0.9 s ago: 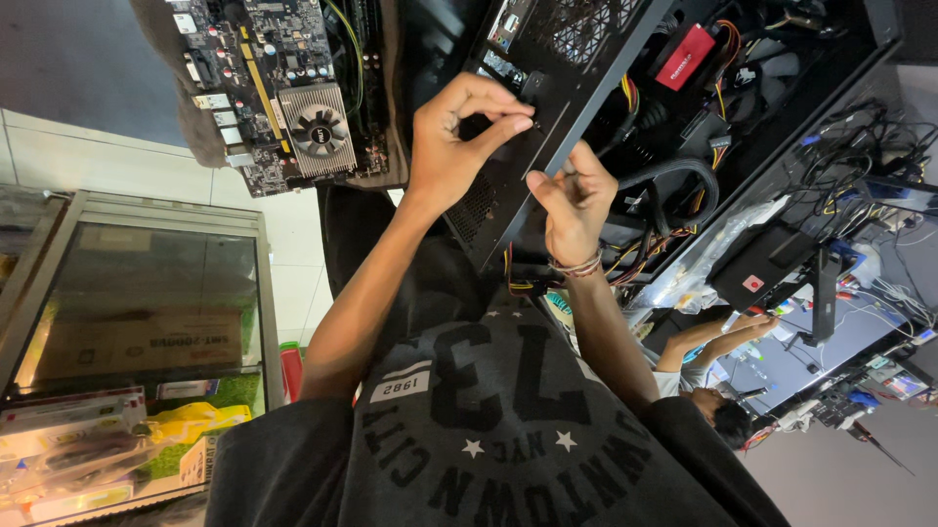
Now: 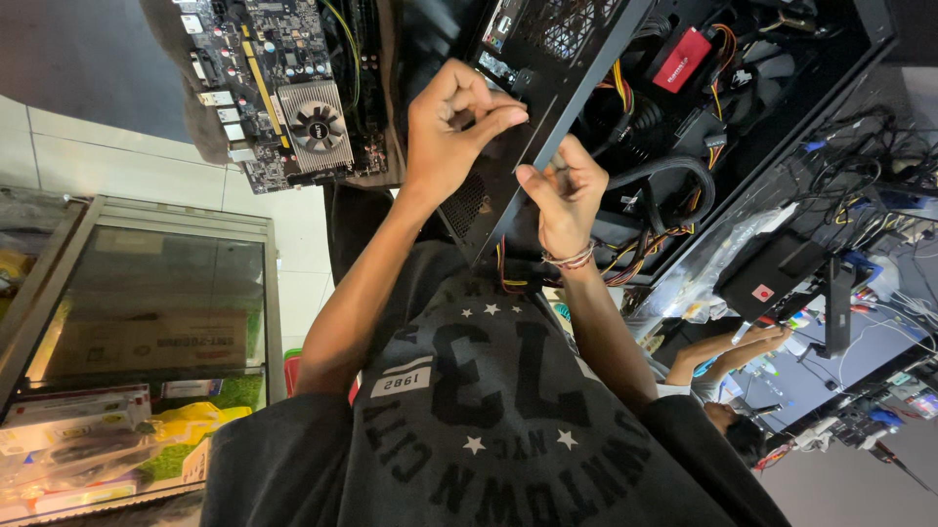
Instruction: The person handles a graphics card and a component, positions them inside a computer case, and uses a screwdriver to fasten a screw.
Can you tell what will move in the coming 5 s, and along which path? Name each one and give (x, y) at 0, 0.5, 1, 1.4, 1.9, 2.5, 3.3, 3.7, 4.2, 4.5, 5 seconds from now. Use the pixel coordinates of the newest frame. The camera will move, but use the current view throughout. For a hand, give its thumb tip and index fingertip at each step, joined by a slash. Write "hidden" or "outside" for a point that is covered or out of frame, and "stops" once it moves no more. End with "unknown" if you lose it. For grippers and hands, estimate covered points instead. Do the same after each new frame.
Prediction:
left hand: (524, 113)/(484, 109) (523, 120)/(489, 114) (527, 126)/(498, 115) (531, 125)/(504, 109) (527, 131)/(495, 117) (516, 135)/(504, 115) (516, 130)/(502, 116) (457, 79)/(470, 72) (384, 44)/(380, 16) (381, 39)/(388, 22) (428, 73)/outside
right hand: (519, 166)/(528, 152) (521, 167)/(526, 141) (521, 167)/(527, 153) (519, 170)/(529, 167) (520, 172)/(529, 166) (519, 177)/(524, 166) (570, 139)/(576, 118) (508, 134)/(514, 128) outside outside outside

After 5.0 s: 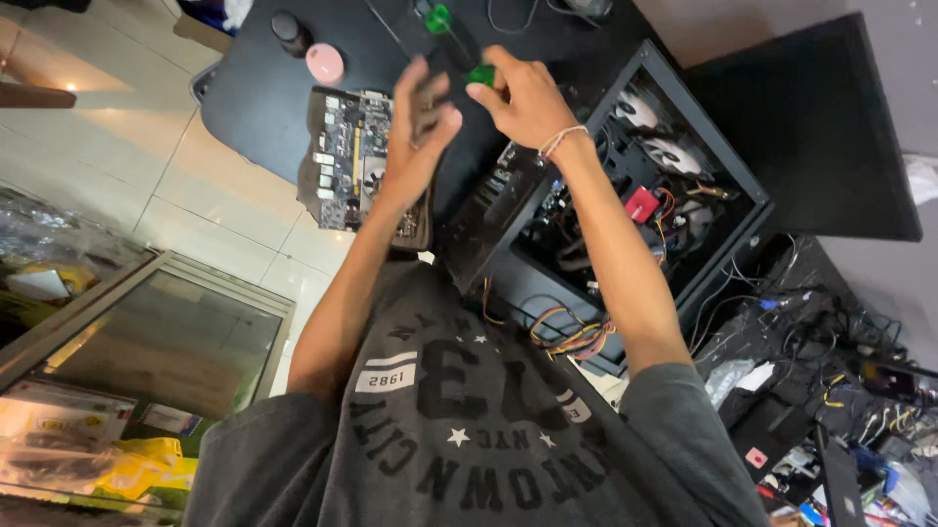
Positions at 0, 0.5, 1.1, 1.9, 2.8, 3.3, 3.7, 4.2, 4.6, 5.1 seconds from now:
green and black screwdriver: (472, 63) (448, 129) (444, 146) stops
left hand: (454, 116)/(421, 62) (442, 118)/(394, 75) (430, 136)/(386, 104) (428, 137)/(384, 107) (423, 113)/(381, 95) (402, 140)/(398, 105) (407, 104)/(397, 96) (414, 114)/(399, 96) (418, 123)/(400, 99) (427, 121)/(395, 95)
right hand: (471, 86)/(478, 68) (592, 189)/(594, 182) (521, 221)/(523, 234) (520, 221)/(542, 243) (520, 222)/(540, 243) (521, 224)/(520, 236) (521, 223)/(521, 237) (521, 224)/(530, 244) (521, 224)/(537, 246) (517, 224)/(539, 246)

